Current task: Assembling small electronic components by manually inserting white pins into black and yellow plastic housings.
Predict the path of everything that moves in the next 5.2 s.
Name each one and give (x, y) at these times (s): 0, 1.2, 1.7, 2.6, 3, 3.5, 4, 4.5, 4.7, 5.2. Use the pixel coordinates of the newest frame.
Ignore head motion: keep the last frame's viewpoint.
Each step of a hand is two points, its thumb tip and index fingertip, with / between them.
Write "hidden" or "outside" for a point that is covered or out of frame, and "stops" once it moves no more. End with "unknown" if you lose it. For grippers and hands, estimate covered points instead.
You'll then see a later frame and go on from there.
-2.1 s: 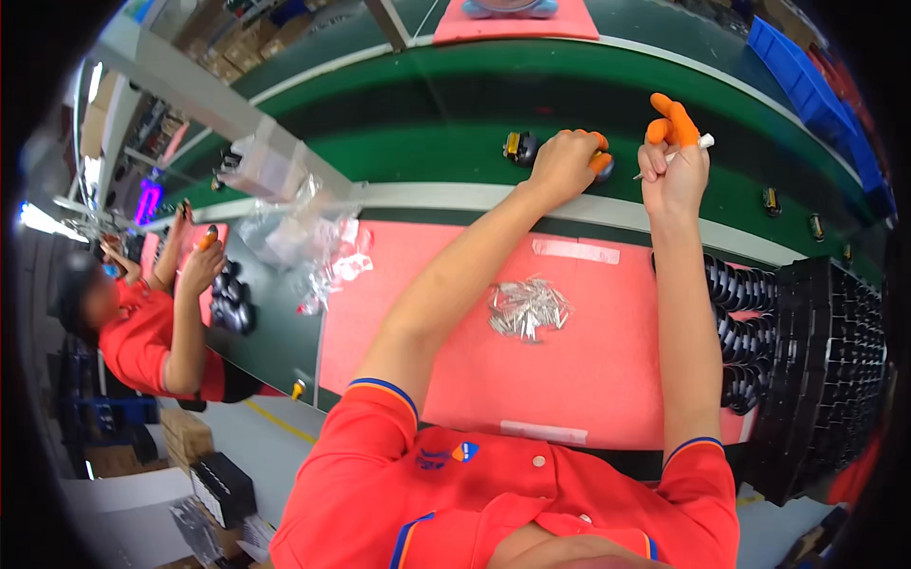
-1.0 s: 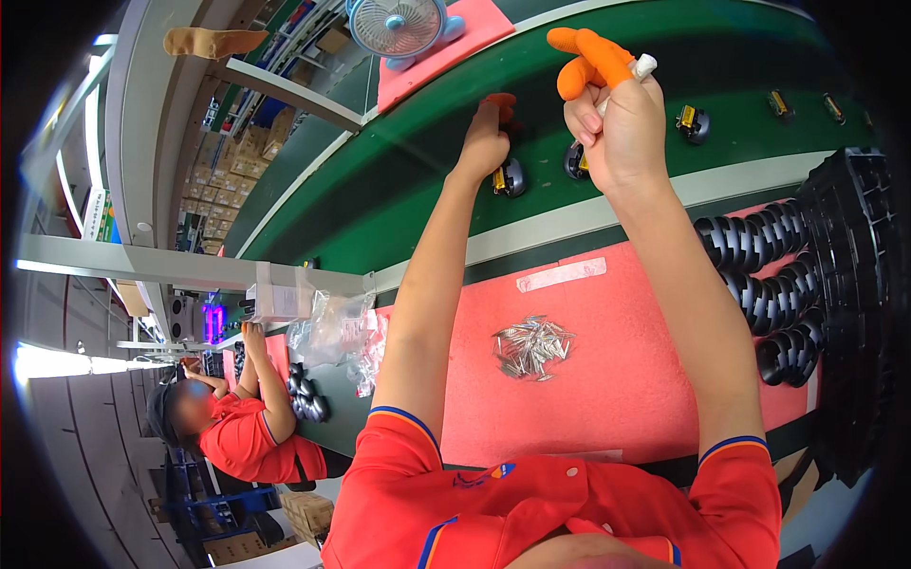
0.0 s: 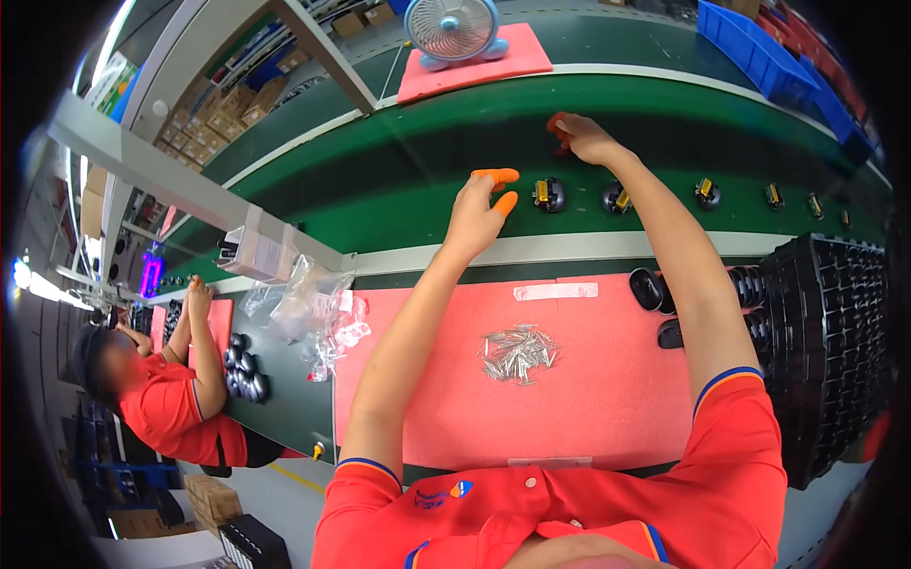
white pin insertion tool: hidden (558, 146) (552, 163) (550, 204) (525, 242) (488, 288) (485, 295) stops
black and yellow housing: (616, 199) (616, 199) (588, 204) (536, 214) (502, 253) (466, 303) (464, 309) stops
small red plastic piece: (559, 148) (510, 194) (364, 301) hidden hidden hidden hidden hidden hidden hidden
left hand: (510, 197)/(513, 176) (508, 212)/(501, 188) (366, 298)/(362, 287) (341, 326)/(344, 308) (350, 316)/(342, 306) (338, 326)/(332, 307) (329, 338)/(327, 301) (335, 335)/(322, 295) (340, 335)/(315, 292) (341, 344)/(307, 294)
right hand: (558, 123)/(552, 132) (516, 188)/(516, 164) (546, 185)/(543, 163) (534, 224)/(528, 189) (506, 266)/(494, 226) (475, 312)/(459, 277) (473, 320)/(458, 284) (471, 324)/(456, 285) stops

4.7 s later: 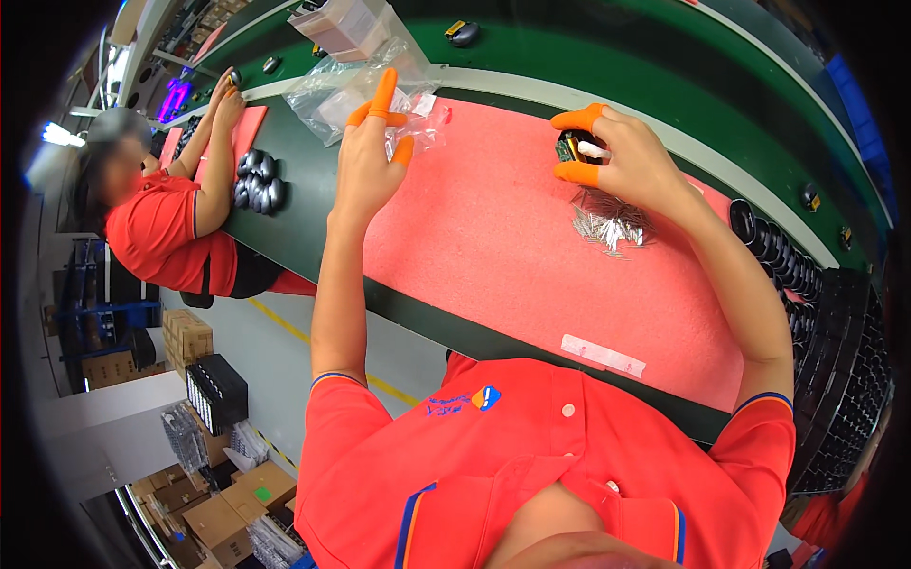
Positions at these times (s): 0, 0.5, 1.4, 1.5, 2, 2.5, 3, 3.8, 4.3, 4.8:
white pin insertion tool: (592, 149) (588, 151) (583, 151) (581, 152) (575, 155) (558, 162) (553, 167) (541, 154) (550, 155) (523, 84)
black and yellow housing: (576, 148) (572, 148) (566, 150) (566, 150) (561, 154) (550, 158) (544, 163) (532, 150) (534, 166) (537, 169)
left hand: (400, 142)/(392, 82) (401, 149)/(382, 82) (383, 140)/(394, 127) (382, 139)/(393, 128) (402, 146)/(406, 130) (406, 147)/(414, 123) (400, 152)/(404, 114) (398, 137)/(414, 102) (403, 143)/(402, 91) (344, 110)/(377, 85)
right hand: (568, 170)/(565, 124) (564, 171)/(560, 126) (560, 171)/(556, 127) (558, 171)/(554, 127) (552, 174)/(549, 129) (539, 181)/(535, 135) (538, 184)/(533, 139) (530, 173)/(529, 126) (529, 173)/(534, 129) (487, 99)/(483, 90)

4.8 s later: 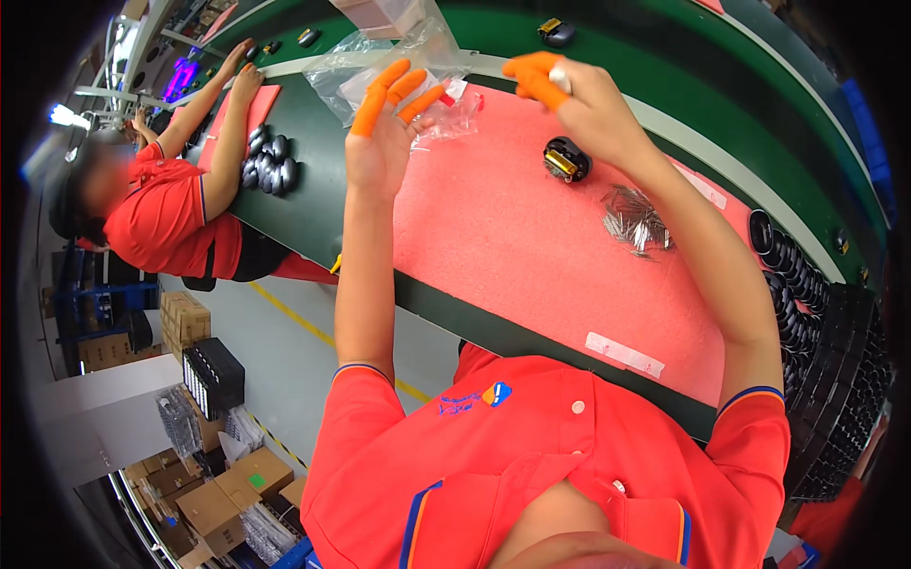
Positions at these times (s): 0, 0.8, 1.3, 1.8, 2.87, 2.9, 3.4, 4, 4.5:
white pin insertion tool: (559, 78) (480, 90) (652, 106) (593, 222) (638, 163) (640, 170) (625, 205) (733, 174) (781, 161)
black and yellow housing: (567, 161) (567, 161) (562, 160) (553, 143) (576, 157) (577, 157) (573, 157) (625, 225) (673, 91)
left hand: (372, 89)/(406, 66) (387, 109)/(406, 88) (551, 166)/(538, 129) (556, 156)/(550, 118) (580, 179)/(571, 151) (579, 177)/(570, 150) (576, 175)/(574, 141) (650, 242)/(645, 208) (678, 117)/(690, 79)
right hand: (522, 90)/(517, 80) (448, 92)/(454, 94) (622, 105)/(610, 105) (595, 210)/(597, 201) (603, 169)/(597, 154) (603, 169)/(596, 153) (602, 182)/(588, 160) (785, 127)/(701, 98) (758, 146)/(726, 109)

